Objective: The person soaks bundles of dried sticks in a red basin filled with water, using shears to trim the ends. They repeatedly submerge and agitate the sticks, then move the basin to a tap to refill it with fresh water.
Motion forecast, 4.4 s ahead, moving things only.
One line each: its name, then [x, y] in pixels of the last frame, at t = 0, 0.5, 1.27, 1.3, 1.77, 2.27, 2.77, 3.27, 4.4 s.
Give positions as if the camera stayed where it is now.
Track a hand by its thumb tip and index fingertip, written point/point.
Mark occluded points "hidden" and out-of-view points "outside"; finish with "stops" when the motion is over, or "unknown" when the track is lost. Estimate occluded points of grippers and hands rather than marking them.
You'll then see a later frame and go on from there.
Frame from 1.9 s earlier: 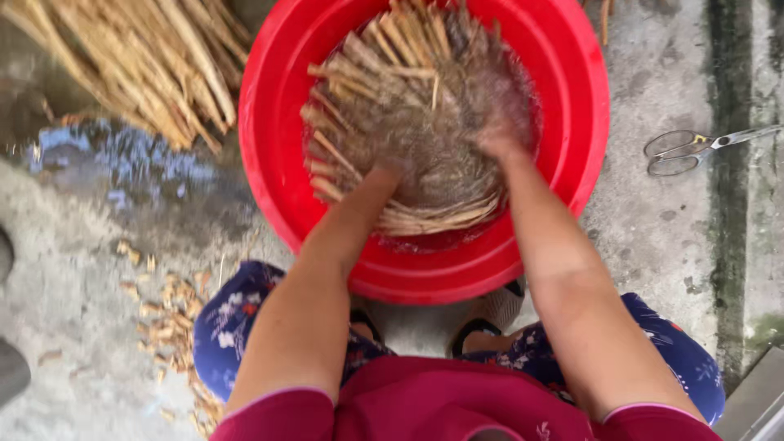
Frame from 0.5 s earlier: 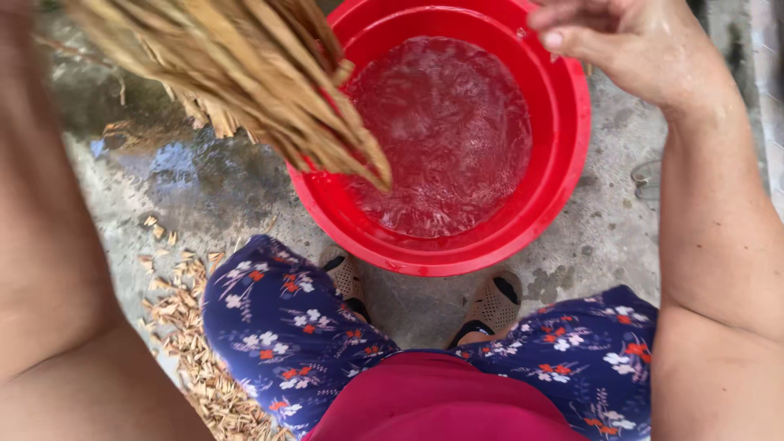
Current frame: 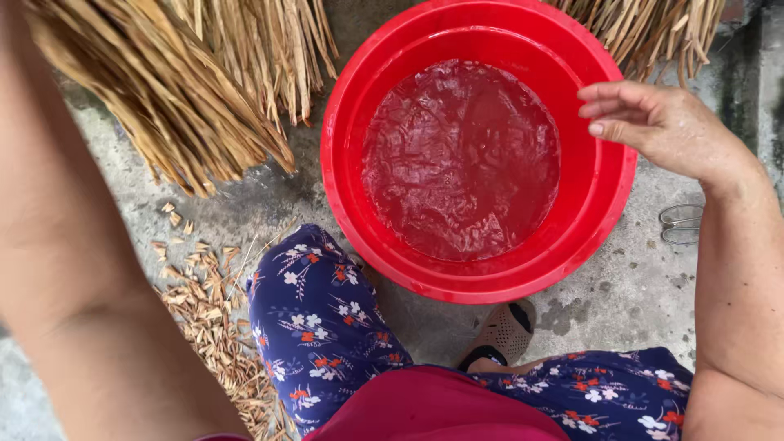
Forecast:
double bundle of dried sticks: [643, 27] [643, 27] [643, 27] [643, 27] [643, 27] [643, 27] [643, 27] hidden outside
right hand: [595, 128]/[583, 94] [569, 150]/[560, 113] [535, 119]/[557, 49] [537, 117]/[560, 45] [561, 59]/outside outside outside unknown

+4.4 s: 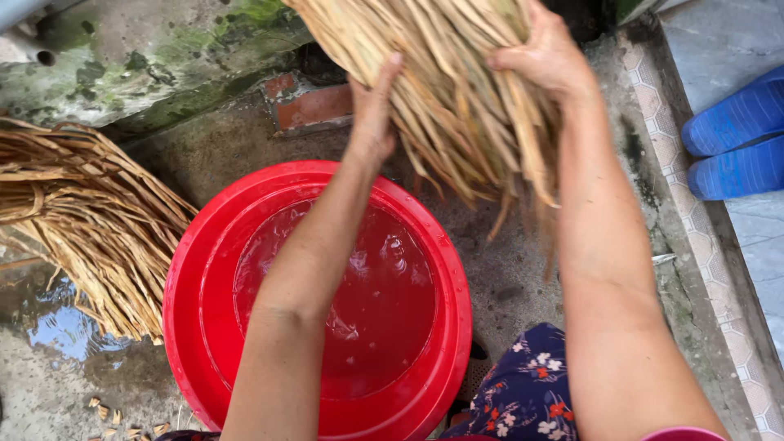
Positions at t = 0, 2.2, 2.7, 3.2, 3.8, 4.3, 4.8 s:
red plastic basin: [331, 306] [331, 306] [331, 306] [324, 298] [335, 285] [360, 266] [379, 212]

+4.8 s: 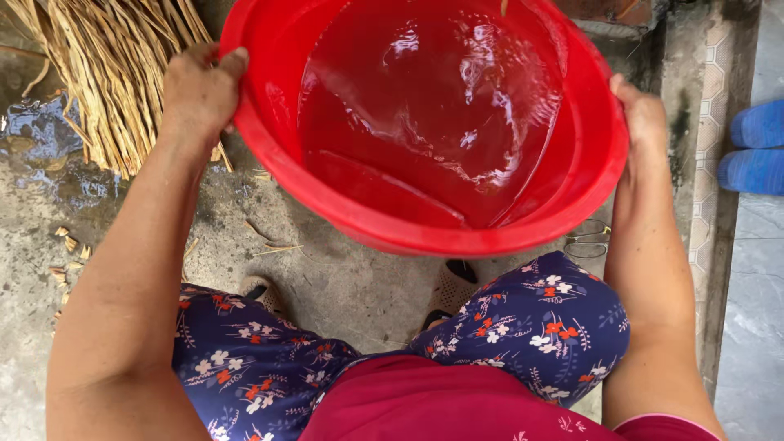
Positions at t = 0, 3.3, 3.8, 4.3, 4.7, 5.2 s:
red plastic basin: [426, 104] hidden [466, 140] [440, 112] [434, 143] [469, 85]
left hand: [237, 54]/[230, 55] outside [322, 115]/[324, 93] [299, 94]/[289, 67] [265, 82]/[271, 69] outside

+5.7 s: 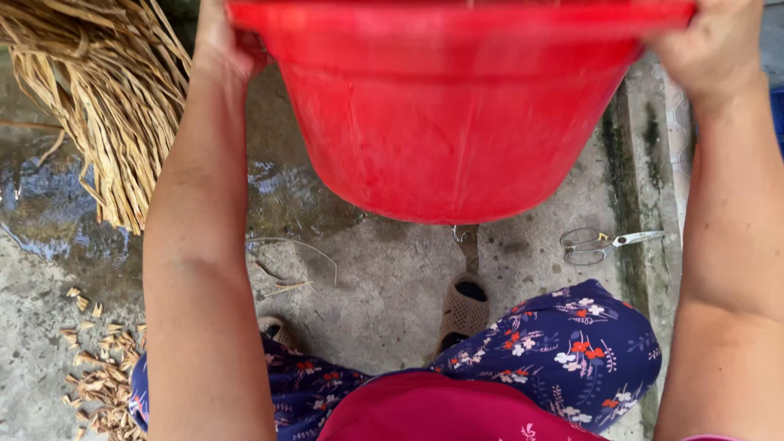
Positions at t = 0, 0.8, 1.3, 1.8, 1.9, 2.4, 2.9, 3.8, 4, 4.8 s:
red plastic basin: [453, 98] [390, 115] [388, 160] [382, 147] [378, 180] [356, 122] [345, 150] [402, 194] [420, 215] outside
metal shears: [609, 243] [609, 243] [609, 243] [609, 243] [609, 243] [609, 243] [646, 254] [597, 297] [606, 405] hidden
left hand: outside outside/[243, 15] [214, 36]/[249, 70] [198, 21]/[243, 34] [201, 62]/[238, 61] [208, 145]/[210, 103] [211, 183]/[191, 163] [337, 281]/[329, 257] [351, 292]/[336, 280] outside
right hand: [632, 27]/[643, 27] [569, 38]/[574, 45] [554, 87]/[549, 78] [582, 75]/[590, 73] [541, 123]/[551, 129] [538, 219]/[553, 185] [594, 247]/[631, 250] [489, 294]/[500, 274] [511, 369]/[522, 358] outside

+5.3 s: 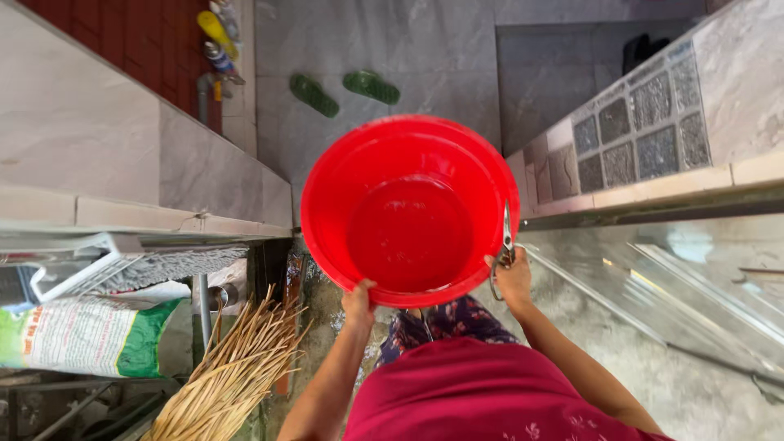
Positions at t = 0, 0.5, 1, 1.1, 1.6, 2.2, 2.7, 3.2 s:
red plastic basin: [409, 212] [388, 186] [399, 144] [406, 127] [432, 43] outside outside outside
metal shears: [505, 251] [487, 233] [496, 194] [502, 178] [529, 96] [572, 5] outside outside
left hand: [373, 275]/[363, 270] [350, 254]/[337, 242] [358, 214]/[347, 209] [363, 198]/[352, 192] [380, 122]/[370, 119] outside outside outside
right hand: [483, 253]/[503, 255] [466, 235]/[482, 231] [475, 199]/[490, 201] [479, 185]/[495, 188] [506, 115]/[516, 125] [548, 32]/[556, 38] [595, 1]/[599, 9] outside

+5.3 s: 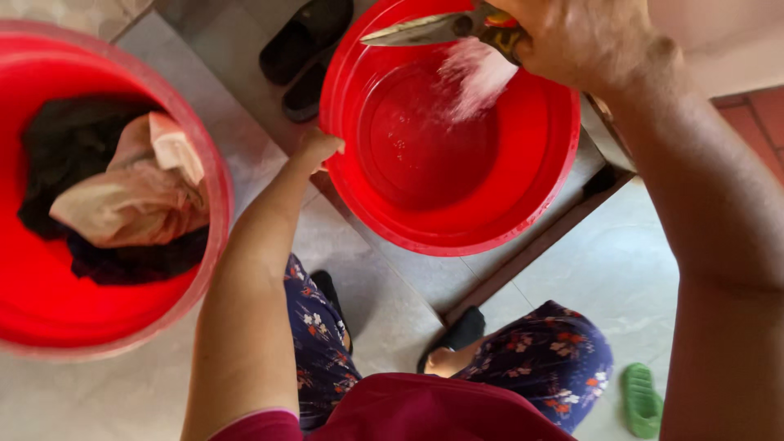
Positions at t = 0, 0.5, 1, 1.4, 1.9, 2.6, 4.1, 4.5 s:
red plastic basin: [447, 125] [460, 135] stops
metal shears: [459, 27] [473, 70] [483, 100] [489, 118] [440, 94] hidden [486, 134] [455, 121]
left hand: [351, 146]/[342, 134] [348, 104]/[315, 39] [478, 83]/[465, 60] [517, 58]/[507, 46] [460, 89]/[456, 87] [463, 78]/[473, 86] [508, 122]/[503, 82] [465, 112]/[464, 93]

